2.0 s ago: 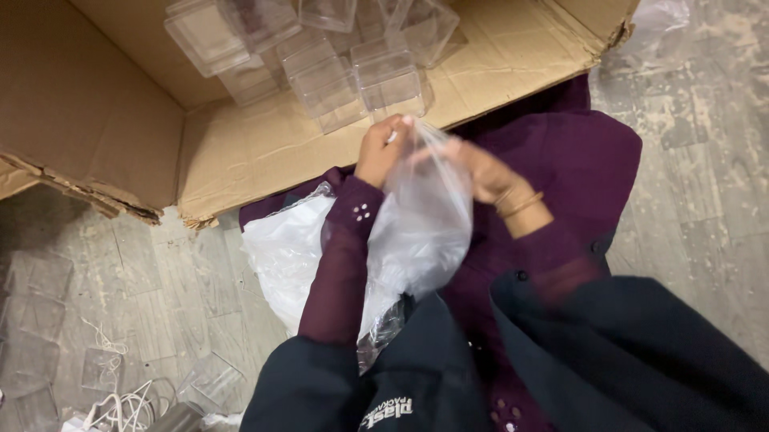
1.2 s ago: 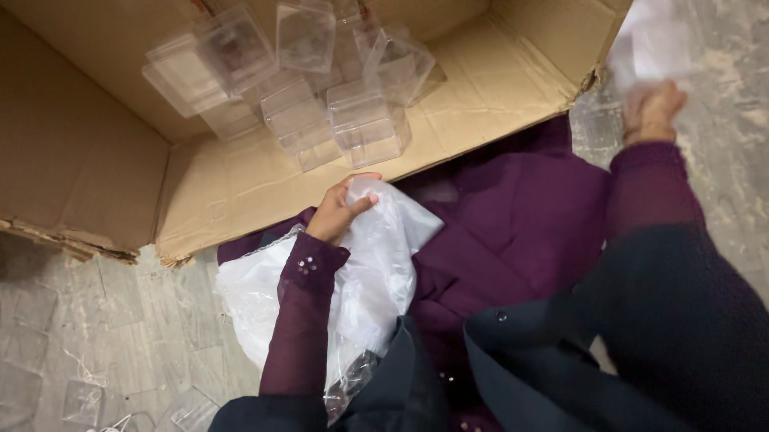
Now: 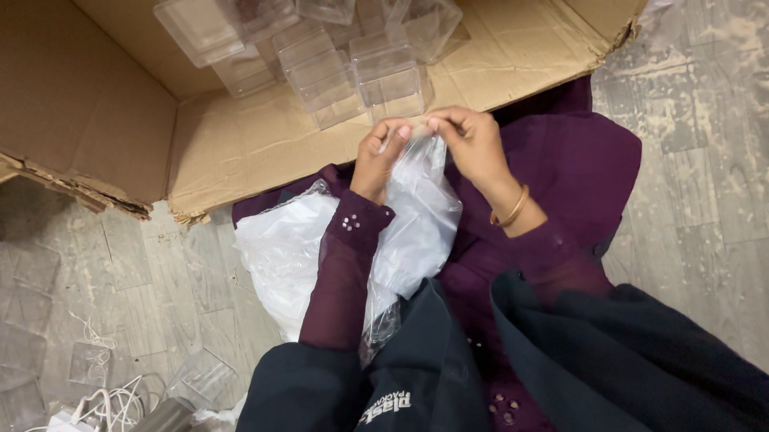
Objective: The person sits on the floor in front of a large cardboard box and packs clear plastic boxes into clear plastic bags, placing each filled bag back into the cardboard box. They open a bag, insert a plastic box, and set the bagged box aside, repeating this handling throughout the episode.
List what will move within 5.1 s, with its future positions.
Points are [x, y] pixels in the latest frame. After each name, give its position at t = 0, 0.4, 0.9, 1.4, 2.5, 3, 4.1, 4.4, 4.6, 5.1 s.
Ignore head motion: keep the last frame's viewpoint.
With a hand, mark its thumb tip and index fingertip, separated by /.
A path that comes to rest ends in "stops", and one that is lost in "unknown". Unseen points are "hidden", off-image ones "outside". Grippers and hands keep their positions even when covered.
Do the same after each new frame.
bunch of clear plastic bags: [411, 228] [385, 206] [411, 219] [414, 248] [426, 207] [419, 213] [417, 200] [413, 212] [424, 237] [434, 201]
clear plastic bag: [418, 168] [408, 131] [426, 158] [456, 207] [670, 4] hidden hidden hidden hidden hidden
clear plastic box: [388, 74] [388, 74] [423, 141] [456, 217] hidden hidden hidden hidden hidden hidden
clear plastic bag: hidden hidden hidden hidden hidden [428, 171] [425, 138] [448, 153] [442, 184] [648, 134]
clear plastic box: hidden hidden [384, 67] [384, 67] [384, 67] [384, 67] [422, 102] [435, 140] [446, 180] [648, 142]
left hand: [405, 132]/[410, 131] [377, 106]/[369, 116] [383, 125]/[389, 123] [434, 120]/[437, 128] [428, 123]/[445, 132] [426, 123]/[417, 127] [381, 105]/[388, 93] [397, 125]/[399, 125] [428, 103]/[426, 104] [454, 103]/[456, 113]
right hand: [432, 123]/[427, 121] [457, 74]/[460, 77] [458, 106]/[454, 106] [468, 164]/[435, 166] [519, 111]/[515, 95] [447, 134]/[446, 132] [466, 87]/[459, 71] [467, 119]/[469, 111] [485, 119]/[457, 127] [703, 112]/[689, 127]

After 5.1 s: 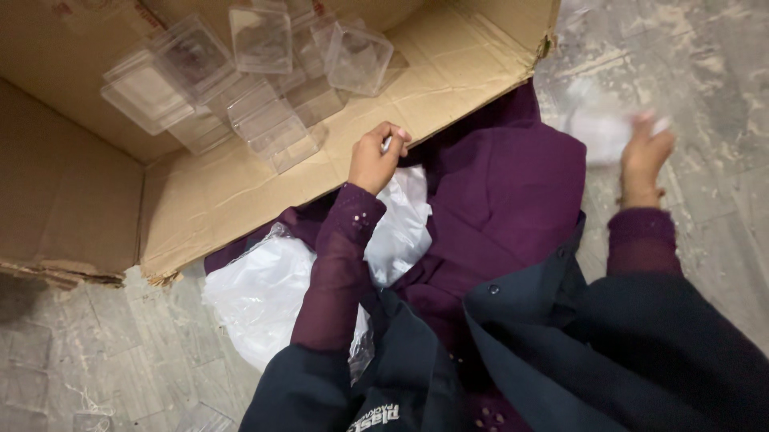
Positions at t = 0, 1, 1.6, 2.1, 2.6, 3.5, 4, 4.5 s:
bunch of clear plastic bags: [399, 226] [405, 218] [400, 220] [361, 209] [356, 209] [403, 178] [402, 180] [394, 176]
clear plastic bag: hidden [404, 175] [392, 175] [351, 173] [324, 167] [485, 130] outside outside
clear plastic box: [276, 134] [276, 134] [276, 134] [276, 134] [305, 134] [484, 137] hidden hidden
left hand: [401, 130]/[406, 138] [378, 124]/[399, 134] [383, 136]/[376, 138] [304, 146]/[310, 160] [276, 142]/[281, 149] [387, 108]/[386, 112] [393, 134]/[399, 129] [371, 114]/[380, 102]
right hand: [646, 99]/[638, 114] [415, 149]/[417, 143] [403, 139]/[402, 138] [382, 109]/[378, 126] [337, 114]/[322, 103] [507, 92]/[487, 95] outside [400, 126]/[397, 116]

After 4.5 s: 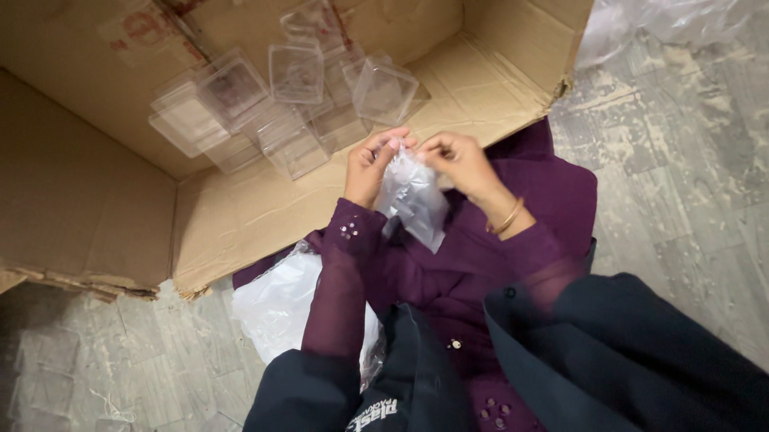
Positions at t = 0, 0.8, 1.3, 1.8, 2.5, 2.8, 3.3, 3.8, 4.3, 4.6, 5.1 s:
bunch of clear plastic bags: [415, 202] [409, 204] [406, 185] [413, 204] [420, 235] [473, 223] [423, 221] [397, 239] [368, 234] [357, 196] [397, 224]
clear plastic bag: [411, 174] [418, 187] [408, 148] [432, 160] [466, 213] [600, 114] [620, 29] hidden hidden hidden hidden
clear plastic box: [384, 91] [384, 91] [389, 87] [435, 140] [469, 221] [597, 117] hidden hidden hidden hidden hidden
clear plastic bag: hidden hidden hidden hidden hidden hidden hidden [402, 204] [364, 187] [334, 155] [413, 185]
clear plastic box: [292, 145] [292, 145] [292, 145] [292, 145] [292, 145] [292, 145] [292, 145] [292, 145] [292, 145] [304, 139] [395, 189]
left hand: [395, 144]/[403, 132] [395, 144]/[390, 149] [379, 109]/[369, 107] [395, 133]/[400, 120] [442, 140]/[445, 143] [440, 146]/[442, 145] [421, 154]/[421, 130] [373, 160]/[383, 156] [311, 165]/[307, 171] [288, 154]/[287, 158] [364, 175]/[373, 170]
right hand: [421, 154]/[419, 146] [423, 145]/[419, 143] [439, 99]/[432, 90] [475, 126]/[468, 115] [487, 171]/[460, 170] [660, 105]/[652, 95] [546, 60]/[548, 57] [407, 151]/[404, 150] [352, 127]/[348, 129] [331, 146]/[321, 118] [442, 169]/[443, 156]

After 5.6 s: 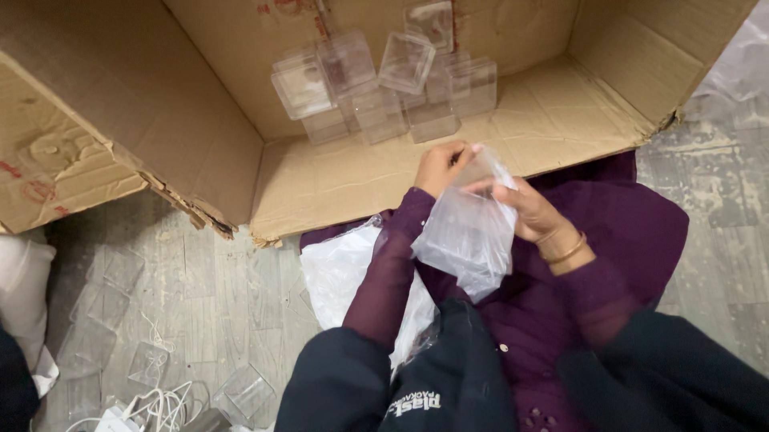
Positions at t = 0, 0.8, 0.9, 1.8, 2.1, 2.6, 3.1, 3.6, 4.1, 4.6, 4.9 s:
bunch of clear plastic bags: [471, 274] [395, 263] [399, 261] [411, 243] [412, 250] [407, 245] [419, 246] [414, 263] [417, 297] [431, 233] [442, 224]
clear plastic bag: [469, 226] [753, 111] [753, 111] [753, 111] hidden hidden hidden hidden hidden hidden hidden
clear plastic box: [464, 234] [756, 109] [756, 109] [756, 109] hidden hidden hidden hidden hidden hidden hidden
clear plastic bag: hidden hidden hidden [417, 206] [417, 207] [430, 186] [435, 183] [450, 197] [431, 238] [742, 154] [733, 109]
clear plastic box: [431, 116] [431, 116] [431, 116] [431, 116] [431, 116] [431, 116] [436, 146] [435, 192] [427, 249] [742, 161] [736, 109]
left hand: [473, 151]/[469, 154] [380, 164]/[376, 153] [394, 161]/[383, 144] [403, 179]/[398, 182] [399, 182]/[405, 191] [399, 166]/[390, 170] [405, 153]/[404, 151] [401, 182]/[408, 176] [424, 167]/[425, 167] [405, 150]/[418, 150] [406, 144]/[422, 150]
right hand: [504, 181]/[479, 185] [668, 89]/[660, 77] [504, 157]/[503, 126] [426, 183]/[425, 182] [427, 167]/[422, 170] [444, 141]/[437, 139] [473, 155]/[466, 121] [470, 174]/[461, 165] [458, 192]/[441, 203] outside [751, 125]/[756, 122]

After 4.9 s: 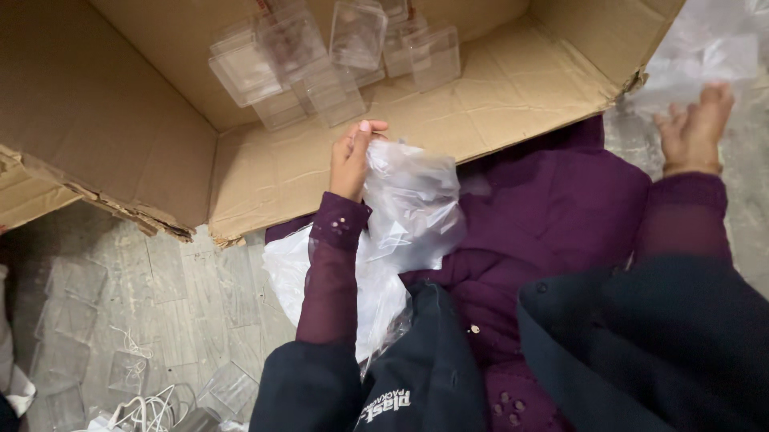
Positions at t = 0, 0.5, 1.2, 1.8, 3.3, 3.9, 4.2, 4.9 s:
bunch of clear plastic bags: [411, 206] [424, 218] [391, 223] [367, 205] [445, 225] [434, 217] stops
clear plastic bag: hidden [423, 176] [390, 172] [376, 135] [557, 163] [710, 54] stops
clear plastic box: [358, 34] [358, 34] [358, 34] [358, 34] [553, 168] hidden hidden hidden
left hand: [365, 124]/[384, 130] [400, 133]/[404, 132] [349, 135]/[360, 151] [325, 107]/[321, 114] [468, 143]/[465, 144] [436, 128]/[453, 138] [431, 139]/[435, 133] [420, 134]/[421, 130]
right hand: [717, 78]/[722, 75] [422, 143]/[422, 139] [416, 118]/[401, 119] [381, 72]/[371, 72] [600, 136]/[581, 134] [474, 149]/[480, 113] [452, 147]/[453, 143] [447, 134]/[448, 128]

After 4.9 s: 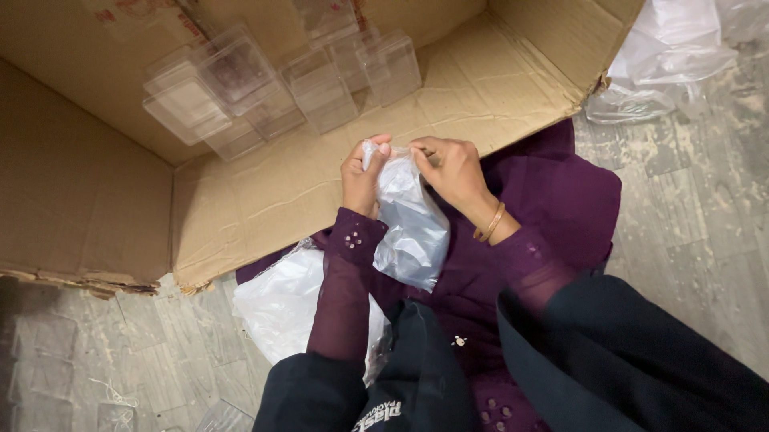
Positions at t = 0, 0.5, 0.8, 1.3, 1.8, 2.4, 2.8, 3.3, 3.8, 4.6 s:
bunch of clear plastic bags: [411, 228] [413, 227] [414, 225] [404, 223] [407, 187] [412, 206] [410, 263] [419, 277] [382, 233] [402, 234]
clear plastic bag: [406, 186] [406, 185] [407, 183] [416, 174] [425, 100] [435, 133] [438, 205] [427, 214] [458, 197] [672, 16]
clear plastic box: [392, 68] [392, 68] [392, 68] [392, 68] [401, 64] [405, 105] [417, 186] [426, 223] [454, 209] [679, 26]
left hand: [387, 149]/[388, 144] [388, 148]/[385, 136] [394, 148]/[394, 135] [366, 122]/[373, 127] [385, 88]/[382, 99] [388, 98]/[378, 97] [392, 167]/[402, 166] [406, 153]/[406, 146] [446, 149]/[437, 133] [426, 175]/[426, 166]
right hand: [413, 152]/[413, 144] [409, 149]/[410, 146] [415, 137]/[416, 138] [448, 100]/[442, 112] [411, 63]/[415, 25] [418, 90]/[411, 72] [439, 162]/[437, 157] [433, 173]/[417, 160] [517, 166]/[514, 141] outside

